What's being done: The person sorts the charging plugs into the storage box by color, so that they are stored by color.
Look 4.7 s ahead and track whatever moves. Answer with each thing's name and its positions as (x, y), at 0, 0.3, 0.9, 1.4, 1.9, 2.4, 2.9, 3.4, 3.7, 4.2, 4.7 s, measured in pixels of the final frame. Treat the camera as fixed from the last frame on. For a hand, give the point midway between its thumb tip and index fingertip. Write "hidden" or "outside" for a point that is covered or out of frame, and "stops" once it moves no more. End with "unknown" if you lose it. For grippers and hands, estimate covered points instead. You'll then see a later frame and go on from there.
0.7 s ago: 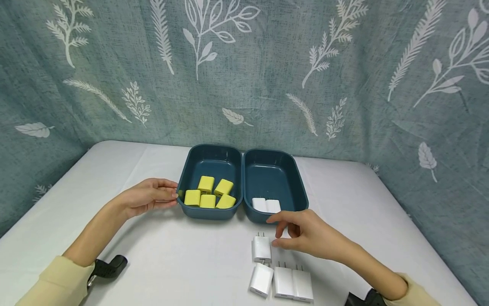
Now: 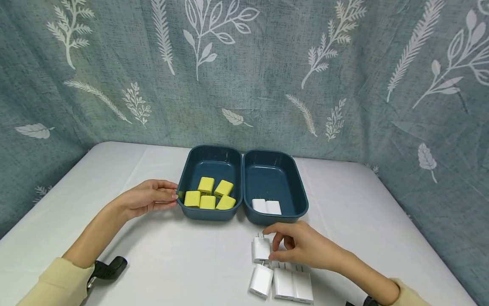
white charging plug: (261, 249) (261, 249) (260, 249) (260, 250) (264, 247) (271, 242) (283, 222) (292, 202) (295, 196) (292, 198) (289, 202)
right hand: (271, 242) (270, 243) (267, 247) (267, 248) (270, 244) (277, 240) (290, 222) (299, 202) (302, 197) (298, 197) (295, 201)

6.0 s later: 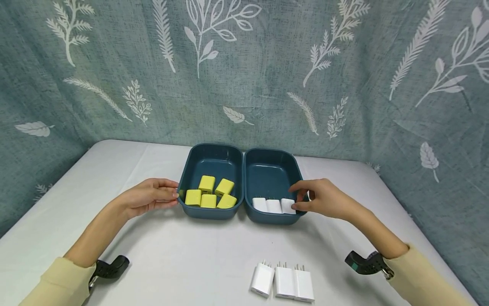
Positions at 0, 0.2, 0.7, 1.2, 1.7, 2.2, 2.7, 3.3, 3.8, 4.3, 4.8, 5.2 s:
white charging plug: (263, 279) (263, 279) (263, 279) (263, 279) (263, 279) (263, 280) (263, 280) (261, 277) (259, 275) (260, 269) (264, 254) (268, 234)
right hand: (294, 199) (293, 201) (287, 219) (281, 245) (274, 267) (269, 278) (266, 278) (265, 274) (264, 273) (266, 266) (271, 251) (276, 233)

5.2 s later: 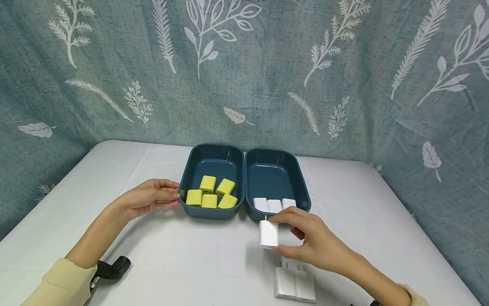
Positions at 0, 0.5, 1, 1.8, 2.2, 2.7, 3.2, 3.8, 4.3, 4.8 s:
white charging plug: (268, 235) (272, 211) (273, 194) (267, 184) (262, 183) (259, 185) stops
right hand: (276, 233) (280, 210) (280, 194) (273, 183) (268, 182) (265, 184) (264, 182) (274, 185) (284, 192) (291, 201)

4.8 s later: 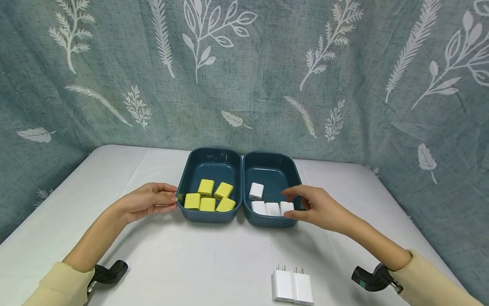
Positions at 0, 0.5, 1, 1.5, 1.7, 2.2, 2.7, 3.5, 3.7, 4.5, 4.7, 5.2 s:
white charging plug: (283, 286) (283, 286) (283, 286) (283, 286) (283, 286) (283, 285) (281, 285) (278, 273) (278, 266) (281, 236) (282, 226) (285, 208)
right hand: (288, 203) (294, 217) (298, 232) (296, 257) (292, 266) (289, 279) (285, 280) (284, 269) (284, 262) (290, 234) (291, 225) (294, 209)

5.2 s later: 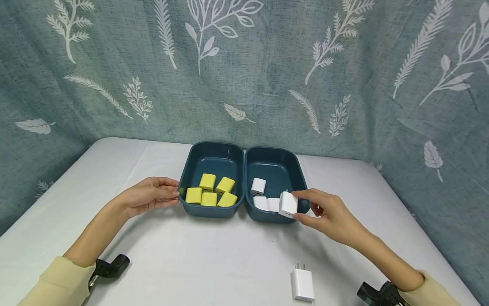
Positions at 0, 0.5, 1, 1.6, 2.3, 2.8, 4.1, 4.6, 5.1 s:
white charging plug: (288, 205) (290, 192) (290, 187) (284, 185) (276, 186) (272, 184) (275, 189) stops
right hand: (297, 206) (298, 194) (298, 186) (291, 184) (282, 184) (279, 183) (283, 191) (291, 207) (298, 234)

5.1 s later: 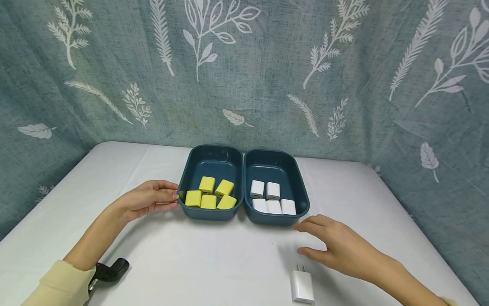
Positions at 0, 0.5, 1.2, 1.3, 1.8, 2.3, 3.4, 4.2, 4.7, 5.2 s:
white charging plug: (303, 286) (303, 286) (308, 291) (307, 290) (304, 288) (302, 273) (296, 215) (292, 189) (289, 185) (288, 186)
right hand: (300, 238) (304, 270) (312, 288) (311, 288) (308, 285) (307, 271) (304, 217) (297, 189) (294, 185) (292, 186)

